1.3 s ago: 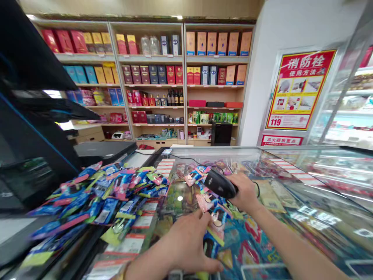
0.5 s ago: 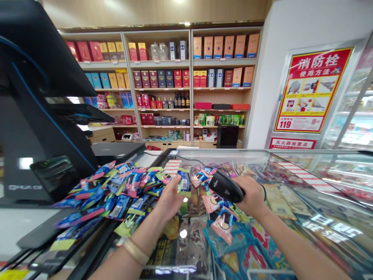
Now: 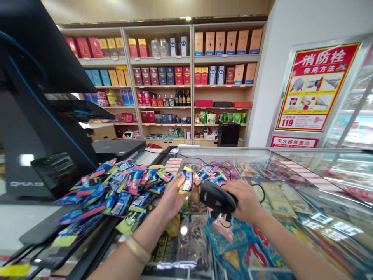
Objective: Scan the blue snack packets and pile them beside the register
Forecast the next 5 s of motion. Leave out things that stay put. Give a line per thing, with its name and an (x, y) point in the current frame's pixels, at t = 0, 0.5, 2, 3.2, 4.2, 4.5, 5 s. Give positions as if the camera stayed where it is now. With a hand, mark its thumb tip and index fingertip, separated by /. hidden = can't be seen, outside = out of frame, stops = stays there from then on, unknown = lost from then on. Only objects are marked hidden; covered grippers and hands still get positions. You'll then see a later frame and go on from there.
black handheld barcode scanner: (217, 198) (225, 186) (231, 180) (224, 186) (229, 181) stops
blue and green snack packet: (186, 180) (187, 186) (170, 202) stops
blue and pink snack packet: (224, 226) (224, 226) (196, 184) (177, 173) (169, 184) stops
blue and pink snack packet: (212, 201) (212, 201) (212, 201) (212, 201) (212, 201) (212, 201) (204, 193)
left hand: (187, 176)/(186, 174) (184, 193)/(190, 181) (203, 193)/(197, 179) (179, 182)/(184, 175) (210, 215)/(215, 202) (207, 211)/(211, 208) (199, 184)/(197, 193)
right hand: (224, 200)/(220, 193) (232, 191)/(228, 184) (237, 186)/(234, 178) (232, 191)/(228, 184) (237, 189)/(232, 180) stops

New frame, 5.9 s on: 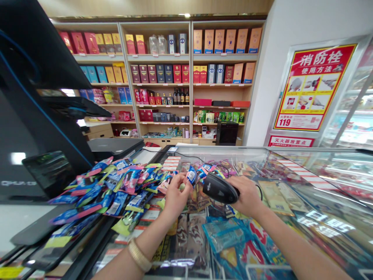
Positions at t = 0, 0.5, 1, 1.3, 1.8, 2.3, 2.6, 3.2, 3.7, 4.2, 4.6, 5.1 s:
black handheld barcode scanner: (220, 189) (227, 180) (232, 175) (233, 173) (233, 173) (234, 174) (226, 180) (229, 178) (231, 175) (230, 175) (231, 175) (228, 178)
blue and pink snack packet: (191, 177) (179, 180) (167, 183) (167, 183) (167, 183) (167, 183) (167, 183) (167, 183) hidden hidden hidden hidden
blue and green snack packet: hidden hidden (237, 208) (237, 208) (239, 203) (202, 175) (201, 175) (197, 165) hidden hidden hidden hidden
blue and pink snack packet: hidden hidden hidden hidden hidden hidden hidden hidden (208, 184) (208, 182) (205, 174) (203, 170)
left hand: (189, 182)/(188, 187) (169, 174)/(173, 176) (192, 192)/(199, 185) (219, 211)/(232, 201) (235, 212)/(243, 199) (199, 168)/(201, 169) (198, 167)/(200, 168) (197, 167)/(200, 159) (180, 171)/(183, 168) (207, 192)/(212, 181) (204, 179)/(207, 173) (200, 177)/(204, 165)
right hand: (226, 194)/(222, 187) (235, 187)/(230, 178) (237, 182)/(235, 174) (239, 181)/(237, 173) (239, 180)/(238, 173) (238, 182)/(237, 174) (234, 186)/(230, 179) (236, 184)/(232, 176) (239, 183)/(235, 174) (239, 182)/(235, 174) (239, 182)/(235, 173) (234, 185)/(231, 176)

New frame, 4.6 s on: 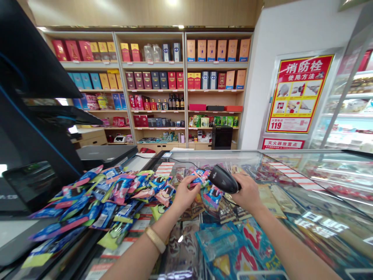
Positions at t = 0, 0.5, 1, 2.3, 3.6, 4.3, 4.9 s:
black handheld barcode scanner: (223, 180) (221, 184) (220, 184) (221, 183) (215, 189) (221, 183) (225, 178)
blue and pink snack packet: (198, 180) (196, 176) (186, 171) hidden hidden hidden hidden
blue and pink snack packet: hidden hidden hidden (197, 184) (190, 175) (166, 166) (162, 179)
left hand: (197, 185)/(200, 179) (193, 183)/(197, 171) (186, 179)/(191, 171) (194, 193)/(198, 184) (189, 174)/(191, 171) (165, 175)/(167, 165) (216, 210)/(222, 194)
right hand: (231, 187)/(227, 178) (226, 190)/(223, 181) (226, 190)/(224, 181) (227, 189)/(224, 181) (223, 195)/(218, 187) (227, 190)/(223, 181) (231, 186)/(230, 177)

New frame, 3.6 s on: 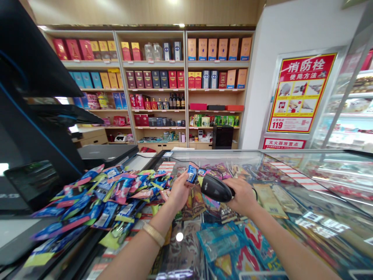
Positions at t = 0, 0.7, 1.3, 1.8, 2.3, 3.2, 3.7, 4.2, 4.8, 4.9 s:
black handheld barcode scanner: (217, 189) (222, 183) (227, 178) (228, 178) (222, 183) (225, 178) (226, 177) (226, 177) (220, 183) (220, 184)
blue and pink snack packet: (191, 175) (167, 166) (163, 178) hidden hidden hidden hidden hidden hidden hidden
blue and pink snack packet: (214, 198) (214, 198) (215, 195) (205, 183) (192, 173) hidden hidden hidden hidden hidden
blue and green snack packet: hidden hidden (203, 181) (203, 181) (203, 181) (203, 181) (204, 177) (202, 171) (195, 171) (194, 171)
left hand: (190, 174)/(192, 170) (167, 174)/(168, 164) (218, 210)/(223, 194) (206, 191)/(206, 184) (198, 179)/(188, 176) (177, 180)/(176, 175) (207, 188)/(207, 175) (197, 173)/(200, 173) (198, 178)/(192, 163) (198, 178)/(192, 162)
right hand: (225, 194)/(220, 187) (228, 190)/(225, 181) (233, 185)/(231, 177) (234, 186)/(231, 177) (228, 189)/(225, 180) (233, 186)/(229, 177) (233, 184)/(230, 175) (233, 184)/(230, 176) (227, 190)/(224, 181) (227, 190)/(223, 181)

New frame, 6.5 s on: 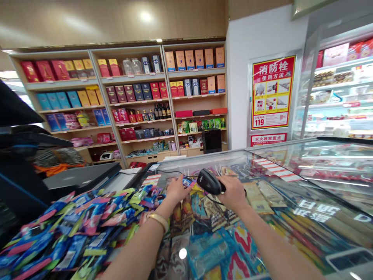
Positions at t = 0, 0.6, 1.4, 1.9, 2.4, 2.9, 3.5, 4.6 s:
black handheld barcode scanner: (210, 183) (208, 184) (200, 199) (185, 225) (195, 246) (191, 246) (189, 243) (185, 248)
blue and pink snack packet: (187, 183) (189, 186) (154, 209) (157, 214) (116, 243) (111, 264) (116, 275) (100, 274)
left hand: (190, 187)/(183, 176) (191, 192)/(189, 180) (162, 216)/(161, 196) (163, 221)/(168, 198) (130, 245)/(132, 220) (118, 264)/(123, 237) (129, 270)/(135, 244) (124, 246)/(122, 234)
right hand: (218, 189)/(214, 181) (217, 191)/(213, 182) (207, 204)/(202, 196) (199, 231)/(190, 221) (214, 249)/(198, 237) (212, 255)/(196, 238) (204, 259)/(198, 242) (202, 263)/(198, 248)

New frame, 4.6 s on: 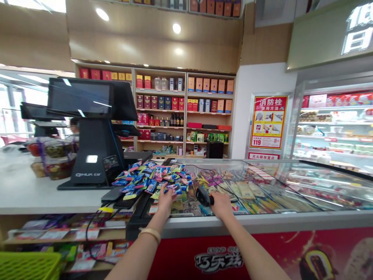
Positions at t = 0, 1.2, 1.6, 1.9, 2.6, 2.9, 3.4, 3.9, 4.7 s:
black handheld barcode scanner: (203, 197) (195, 197) (200, 191) (215, 185) (212, 189) (211, 189) (206, 195) (203, 199) (218, 187)
blue and pink snack packet: (170, 191) (176, 188) (178, 186) hidden hidden hidden hidden hidden hidden
blue and green snack packet: hidden hidden hidden (199, 189) (182, 184) (186, 186) (185, 186) (187, 187) hidden
left hand: (174, 188)/(171, 184) (175, 188)/(174, 187) (179, 188)/(179, 190) (202, 192)/(200, 187) (182, 192)/(182, 183) (184, 189)/(184, 189) (187, 190)/(185, 183) (187, 196)/(186, 182) (199, 193)/(198, 188)
right hand: (212, 204)/(210, 198) (202, 205)/(198, 196) (207, 199)/(204, 191) (222, 193)/(219, 186) (219, 196)/(216, 188) (219, 197)/(215, 189) (215, 202)/(210, 193) (211, 205)/(206, 196) (225, 194)/(221, 187)

